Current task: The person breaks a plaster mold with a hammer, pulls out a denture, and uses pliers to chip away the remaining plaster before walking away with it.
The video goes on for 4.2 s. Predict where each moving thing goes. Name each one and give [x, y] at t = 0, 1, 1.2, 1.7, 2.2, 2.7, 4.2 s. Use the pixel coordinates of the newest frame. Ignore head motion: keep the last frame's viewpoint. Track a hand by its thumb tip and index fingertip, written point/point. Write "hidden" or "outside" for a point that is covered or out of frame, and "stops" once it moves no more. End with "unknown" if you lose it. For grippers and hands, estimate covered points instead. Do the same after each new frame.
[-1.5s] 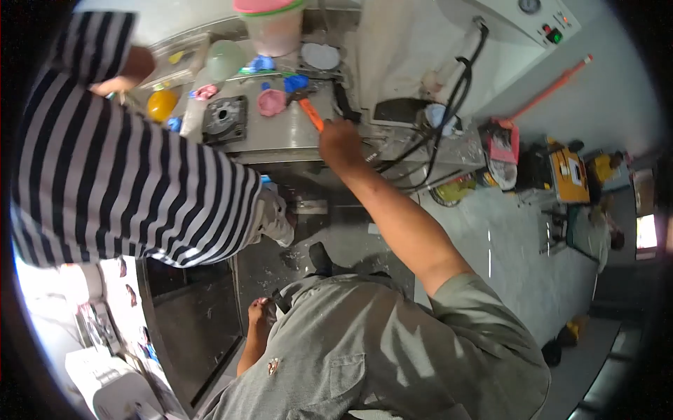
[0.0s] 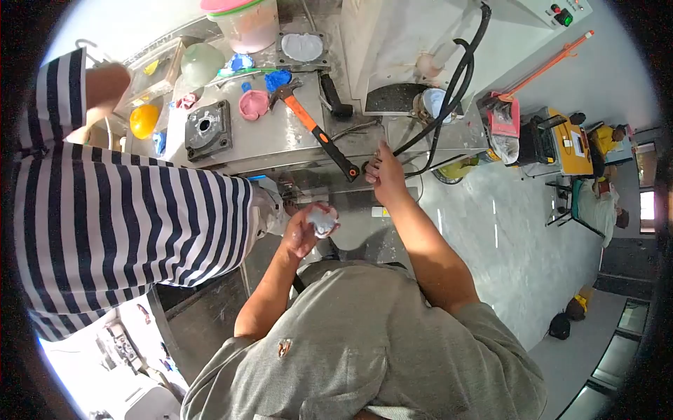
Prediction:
metal plaster pliers: [370, 128] [441, 188] [505, 205] [583, 213] [562, 168] [539, 155] [533, 142]
pink denture with white plaster: [322, 222] [371, 225] [433, 228] [544, 193] [556, 142] [528, 137] [524, 134]
left hand: [310, 204]/[324, 206] [359, 200]/[380, 207] [425, 203]/[440, 214] [542, 174]/[549, 182] [552, 130]/[558, 136] [524, 131]/[527, 132] [520, 127]/[523, 131]
right hand: [381, 140]/[378, 154] [434, 226]/[438, 205] [500, 246]/[494, 220] [572, 231]/[579, 211] [565, 180]/[562, 170] [547, 162]/[536, 159] [536, 143]/[529, 145]

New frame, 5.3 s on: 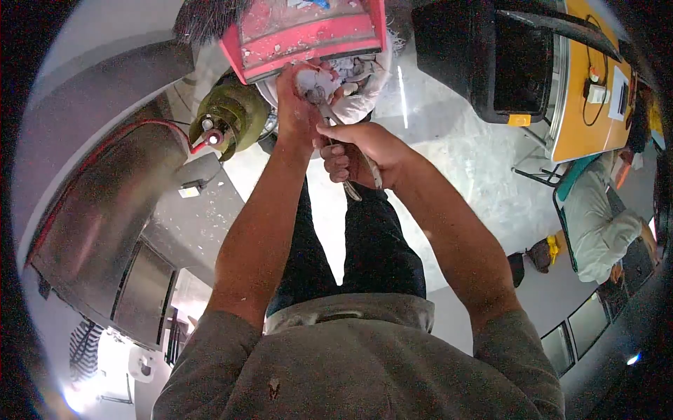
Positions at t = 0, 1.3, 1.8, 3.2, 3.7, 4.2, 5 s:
metal plaster pliers: [336, 132] [319, 132] [318, 131] [346, 152] [345, 150] [339, 149] [360, 135]
pink denture with white plaster: [317, 82] [304, 75] [304, 76] [305, 104] [309, 108] [313, 106] [287, 97]
left hand: [293, 62]/[316, 63] [284, 57]/[307, 57] [290, 62]/[300, 57] [288, 84]/[310, 79] [295, 86]/[320, 86] [301, 84]/[323, 84] [295, 88]/[298, 78]
right hand: [320, 123]/[320, 143] [303, 130]/[313, 144] [301, 137]/[306, 155] [355, 175]/[338, 168] [342, 162]/[329, 174] [328, 160]/[332, 177] [348, 157]/[339, 145]

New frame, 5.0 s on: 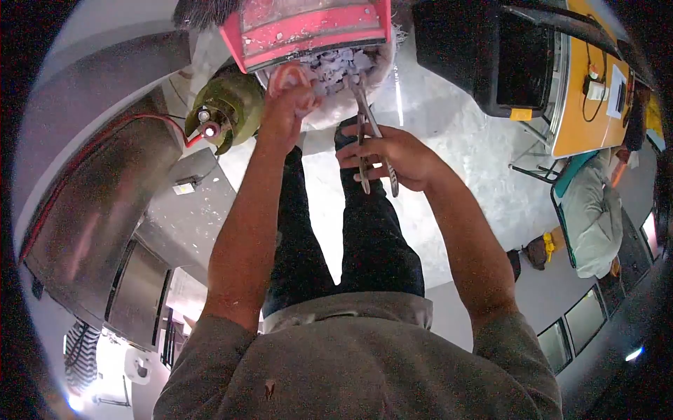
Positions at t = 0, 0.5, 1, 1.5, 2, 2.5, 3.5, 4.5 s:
metal plaster pliers: [368, 122] [365, 120] [359, 71] [357, 62] [367, 66] [350, 54] [343, 59] [326, 148]
pink denture with white plaster: [291, 83] [302, 87] [311, 91] [309, 82] [318, 99] [315, 96] [309, 90] [279, 83]
left hand: [300, 73]/[303, 64] [283, 67]/[301, 64] [295, 71]/[312, 66] [299, 82]/[295, 69] [311, 95]/[308, 82] [313, 96]/[308, 79] [275, 67]/[297, 61] [268, 65]/[274, 51]
right hand: [356, 144]/[345, 134] [350, 134]/[352, 126] [343, 73]/[333, 77] [338, 72]/[333, 77] [344, 74]/[333, 74] [338, 77]/[338, 66] [324, 80]/[323, 74] [350, 188]/[313, 156]

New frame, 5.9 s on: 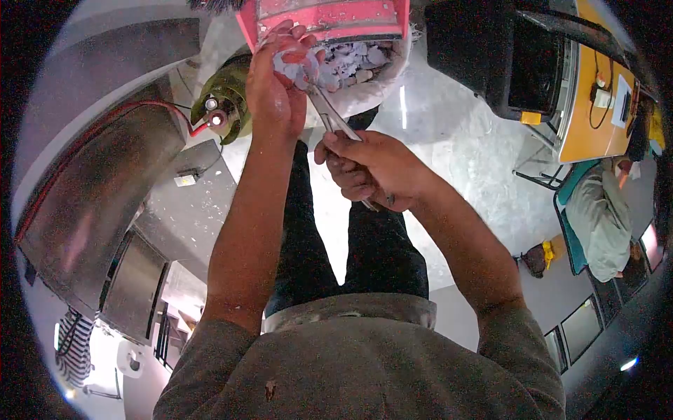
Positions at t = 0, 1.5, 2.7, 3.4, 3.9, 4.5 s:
metal plaster pliers: [334, 124] [346, 116] [371, 110] [365, 104] [358, 102] [363, 117]
pink denture with white plaster: [296, 65] hidden [306, 72] [313, 66] [316, 63] [304, 63]
left hand: [277, 38]/[289, 26] [323, 37]/[329, 43] [291, 53]/[306, 50] [310, 47]/[321, 47] [316, 46]/[325, 44] [295, 59]/[300, 50]
right hand: [331, 132]/[323, 159] [335, 132]/[342, 155] [379, 130]/[377, 110] [370, 120]/[378, 118] [357, 125]/[364, 131] [362, 133]/[373, 153]

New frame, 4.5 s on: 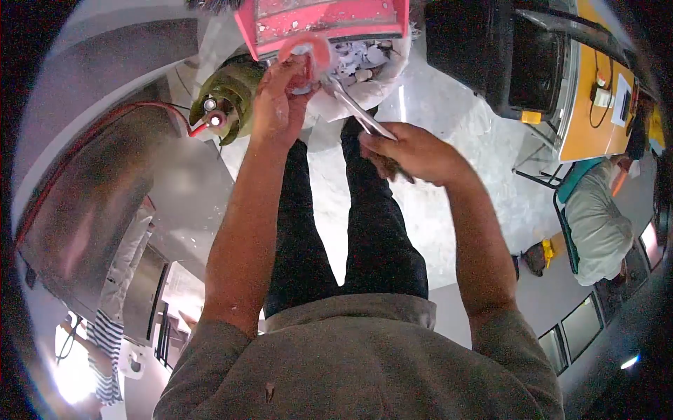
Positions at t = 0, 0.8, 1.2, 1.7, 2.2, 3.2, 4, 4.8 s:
metal plaster pliers: [364, 118] [399, 75] [408, 70] [404, 72] [410, 53] [364, 68] [377, 56] [363, 79]
pink denture with white plaster: [304, 63] [339, 79] [342, 80] [340, 87] [304, 83] [323, 65] [307, 60] [307, 59]
left hand: [294, 60]/[299, 50] [317, 75]/[324, 69] [330, 81]/[322, 79] [322, 81]/[334, 85] [290, 73]/[294, 73] [304, 58]/[309, 44] [296, 57]/[300, 41] [298, 56]/[306, 38]
right hand: [363, 134]/[374, 154] [365, 71]/[375, 74] [365, 71]/[379, 75] [354, 89]/[367, 82] [373, 61]/[375, 66] [339, 58]/[334, 59] [369, 79]/[367, 69] [380, 92]/[372, 67]

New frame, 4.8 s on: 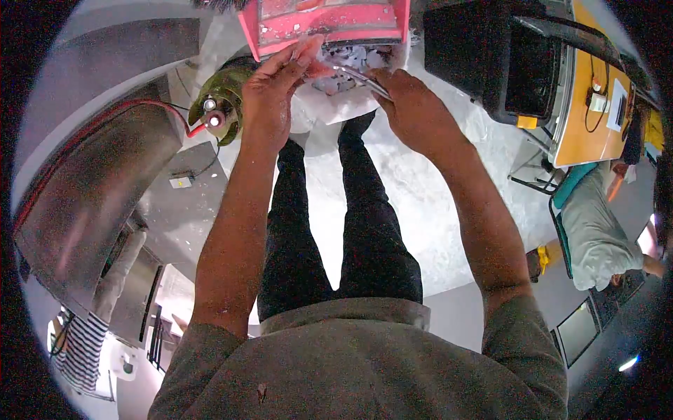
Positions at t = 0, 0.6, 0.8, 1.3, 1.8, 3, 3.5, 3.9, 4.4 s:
metal plaster pliers: [364, 80] [365, 88] [363, 88] [393, 86] [379, 81] [359, 37] [351, 39] [363, 44] [362, 48]
pink denture with white plaster: [310, 59] [305, 63] [304, 63] [312, 66] [311, 71] [319, 86] [327, 92] [322, 90] [314, 69]
left hand: [302, 55]/[310, 38] [290, 53]/[302, 42] [289, 54]/[305, 44] [303, 61]/[308, 57] [301, 64]/[309, 58] [306, 65]/[316, 63] [301, 73]/[307, 63] [300, 71]/[310, 69] [307, 70]/[311, 60]
right hand: [380, 93]/[373, 69] [373, 104]/[371, 94] [370, 100]/[368, 77] [373, 112]/[369, 85] [398, 92]/[385, 54] [341, 68]/[342, 57] [342, 71]/[338, 65] [341, 63]/[339, 63] [332, 64]/[333, 69]

